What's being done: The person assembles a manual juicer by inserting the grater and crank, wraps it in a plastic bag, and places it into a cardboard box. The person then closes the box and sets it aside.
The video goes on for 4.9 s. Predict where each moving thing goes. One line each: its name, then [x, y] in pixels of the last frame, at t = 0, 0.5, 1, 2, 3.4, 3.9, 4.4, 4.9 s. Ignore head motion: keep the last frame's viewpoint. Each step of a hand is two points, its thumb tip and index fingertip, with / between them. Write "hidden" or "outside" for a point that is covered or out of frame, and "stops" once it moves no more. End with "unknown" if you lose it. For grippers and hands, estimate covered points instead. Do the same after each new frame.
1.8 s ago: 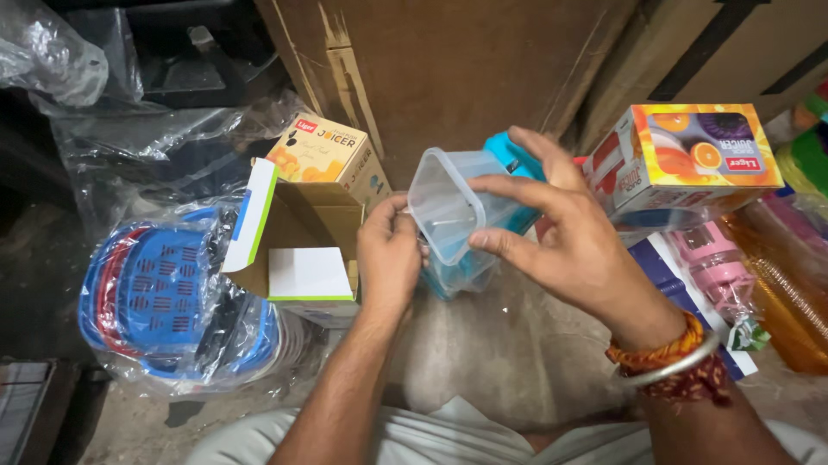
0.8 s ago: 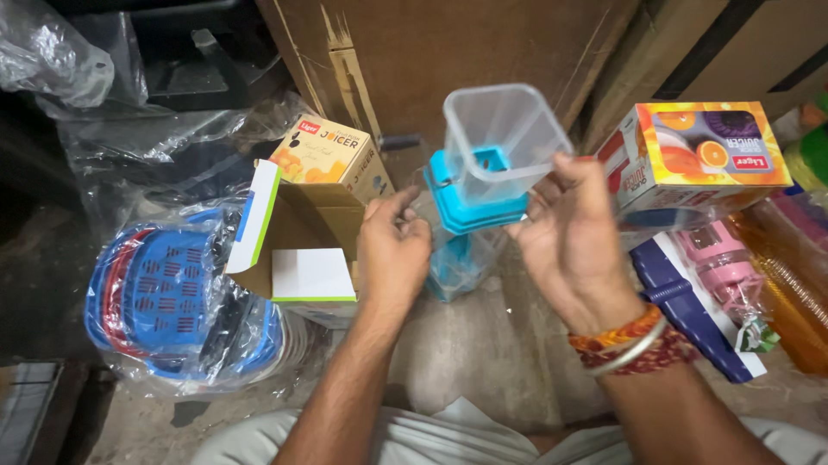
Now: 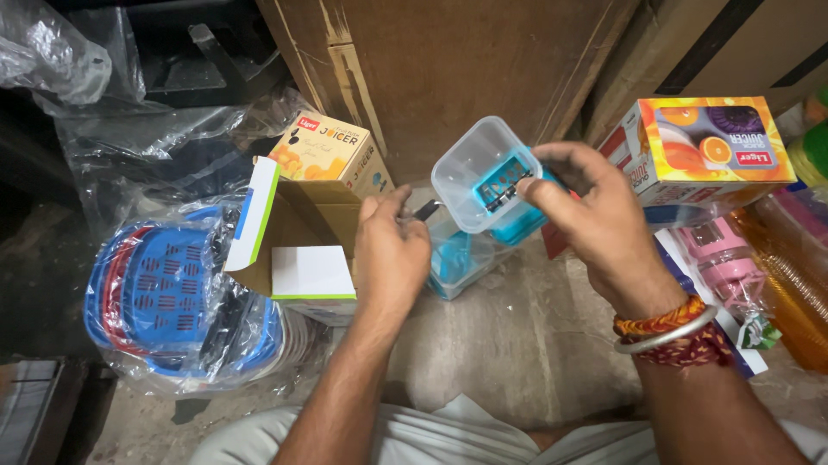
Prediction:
clear hopper with teal grater and crank: [494, 183] [474, 198] [467, 198] [476, 207] [475, 204] [472, 211] [478, 232] [477, 230]
clear plastic bag with juicer base: [459, 256] [466, 266] [461, 266] [462, 266] [467, 266] stops
left hand: [414, 223]/[407, 190] [442, 239]/[428, 191] [425, 230]/[416, 184] [425, 221]/[422, 180] [410, 216]/[434, 211] [439, 201]/[440, 216] [435, 210]/[419, 238] [424, 221]/[412, 198]
right hand: [528, 183]/[526, 157] [472, 222]/[494, 180] [475, 239]/[485, 200] [520, 210]/[512, 202] [520, 221]/[506, 223] [513, 207]/[522, 231] [512, 205]/[522, 229] [505, 229]/[517, 192]

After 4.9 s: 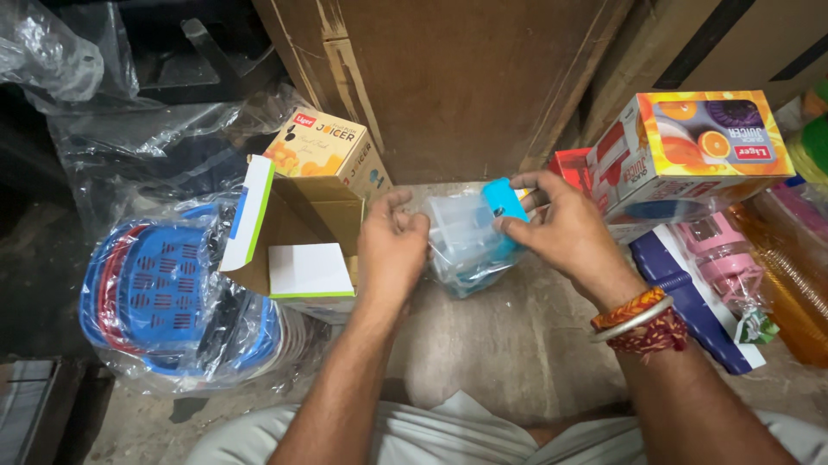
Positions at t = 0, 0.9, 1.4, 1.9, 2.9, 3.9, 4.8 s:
clear plastic bag with juicer base: [471, 262] [478, 263] [471, 259] [469, 264] [501, 258] [496, 266] [508, 251]
left hand: [422, 217]/[409, 194] [439, 205]/[437, 207] [423, 201]/[422, 206] [417, 201]/[414, 205] [508, 257]/[492, 206] [510, 267]/[475, 230] [510, 265]/[481, 227]
right hand: [503, 226]/[516, 188] [498, 237]/[520, 189] [523, 214]/[526, 219] [526, 221]/[518, 215] [517, 224]/[505, 227] [508, 222]/[511, 205] [526, 189]/[533, 180]

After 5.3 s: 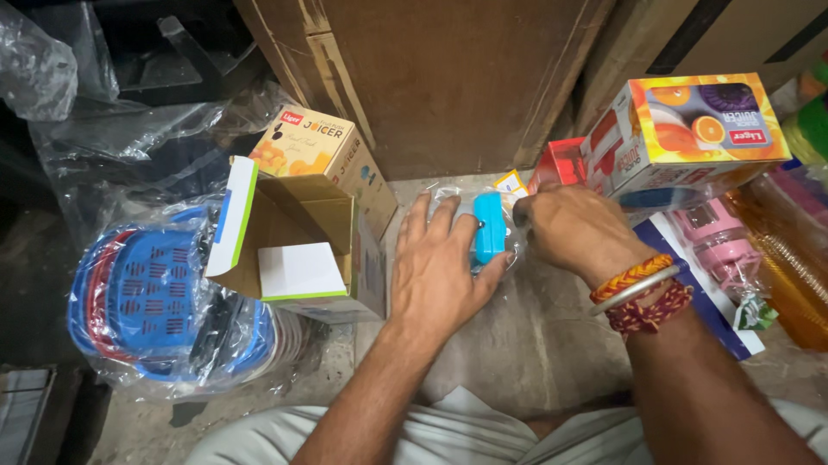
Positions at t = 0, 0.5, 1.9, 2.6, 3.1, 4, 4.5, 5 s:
clear hopper with teal grater and crank: [481, 227] [486, 228] [484, 212] [543, 161] [557, 161] [558, 73] [526, 47] [462, 112]
clear plastic bag with juicer base: [505, 245] [501, 256] [470, 252] [521, 198] [522, 207] [466, 170] [462, 133] [442, 184]
open white and green cardboard box: [301, 251] [301, 251] [312, 231] [429, 197] [400, 203] [401, 180] [411, 186] [414, 213]
left hand: [501, 261]/[472, 222] [477, 243]/[472, 216] [340, 260]/[334, 265] [465, 228]/[481, 208] [430, 250]/[431, 240] [409, 228]/[417, 218] [435, 250]/[433, 227] [394, 200]/[387, 156]
right hand: [538, 228]/[528, 222] [545, 241]/[543, 231] [490, 259]/[500, 175] [528, 212]/[592, 123] [532, 207]/[608, 119] [539, 124]/outside [512, 73]/outside [459, 157]/[480, 11]

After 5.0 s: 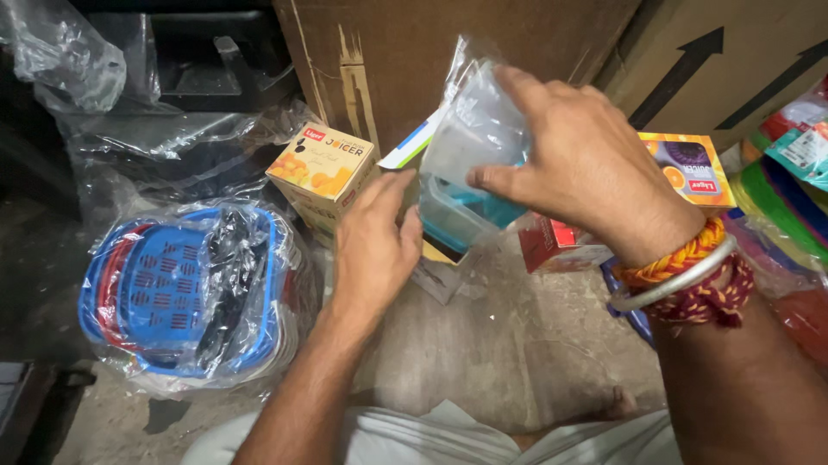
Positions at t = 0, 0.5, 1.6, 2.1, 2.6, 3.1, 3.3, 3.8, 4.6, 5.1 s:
clear hopper with teal grater and crank: [485, 142] [452, 176] [457, 187] [447, 191] [447, 198] [462, 192] [464, 191] [457, 174] [456, 185] [477, 169]
clear plastic bag with juicer base: [463, 200] [450, 219] [461, 223] [452, 220] [450, 230] [457, 230] [457, 231] [445, 217] [451, 220] [445, 218]
open white and green cardboard box: [430, 226] [427, 222] [431, 219] [434, 220] [428, 224] [427, 219] [427, 219] [417, 206] [433, 208] [433, 209]
left hand: [413, 213]/[410, 174] [418, 232]/[398, 175] [456, 249]/[419, 206] [451, 249]/[411, 193] [452, 251]/[410, 183] [444, 246]/[409, 183] [438, 244]/[405, 184] [442, 244]/[395, 167] [470, 253]/[394, 157] [477, 260]/[387, 159]
right hand: [480, 178]/[506, 64] [452, 209]/[474, 124] [444, 208]/[491, 154] [433, 217]/[479, 163] [425, 200]/[468, 166] [462, 209]/[485, 172] [463, 209]/[498, 150] [457, 184]/[488, 115] [451, 177]/[437, 126] [450, 160]/[464, 106]

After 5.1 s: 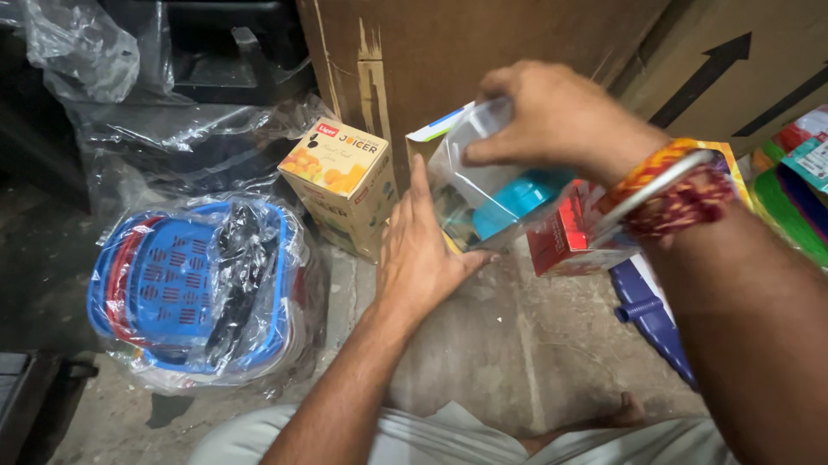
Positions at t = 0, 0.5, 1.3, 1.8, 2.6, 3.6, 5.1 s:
clear hopper with teal grater and crank: [498, 168] [532, 146] [524, 116] [523, 121] [520, 202] [519, 188] [496, 194]
clear plastic bag with juicer base: [463, 217] [463, 217] [479, 219] [479, 219] [503, 274] stops
open white and green cardboard box: [453, 207] [447, 195] [458, 228] [456, 241] [468, 244] [482, 250] [475, 245]
left hand: [492, 261]/[407, 152] [500, 252]/[407, 155] [449, 170]/[432, 150] [446, 169]/[435, 142] [445, 193]/[435, 126] [448, 190]/[426, 117] [430, 194]/[405, 148]
right hand: [473, 157]/[488, 103] [520, 123]/[561, 88] [526, 158]/[554, 127] [524, 189]/[548, 168] [563, 255]/[551, 229] [521, 225]/[544, 221] [503, 233]/[505, 214]

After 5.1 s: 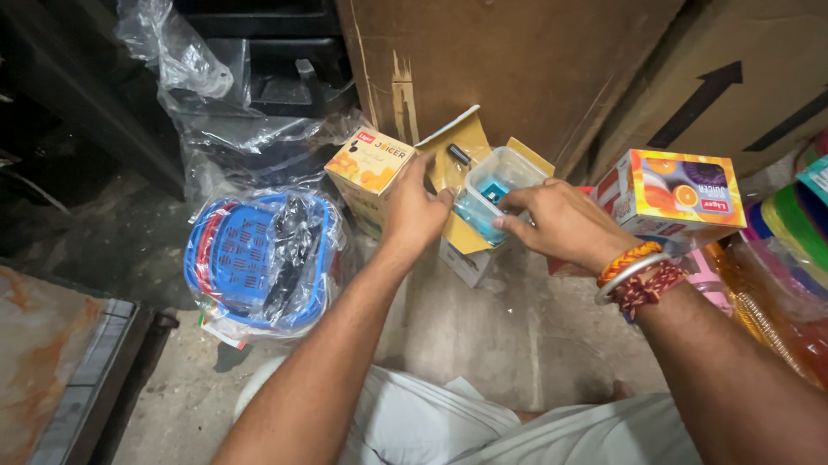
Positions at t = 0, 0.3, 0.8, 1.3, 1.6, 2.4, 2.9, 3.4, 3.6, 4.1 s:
clear hopper with teal grater and crank: [499, 191] [499, 190] [503, 190] [496, 193] [499, 192] [525, 150] [499, 174] [511, 214] [504, 212] [510, 216]
open white and green cardboard box: [472, 226] [470, 222] [468, 224] [470, 228] [471, 228] [479, 163] stops
left hand: [448, 191]/[430, 154] [449, 212]/[418, 208] [456, 216]/[443, 206] [448, 212]/[435, 200] [447, 214]/[434, 208] [423, 168]/[409, 161] [508, 204]/[423, 131] [489, 222]/[460, 153] [488, 222]/[455, 156] [502, 227]/[463, 156]
right hand: [503, 223]/[508, 208] [495, 227]/[502, 203] [520, 214]/[514, 202] [526, 209]/[510, 187] [540, 213]/[521, 195] [587, 146]/[584, 124] [560, 172]/[550, 160] [569, 131]/[554, 106] [555, 140]/[544, 117] [496, 133]/[499, 116]

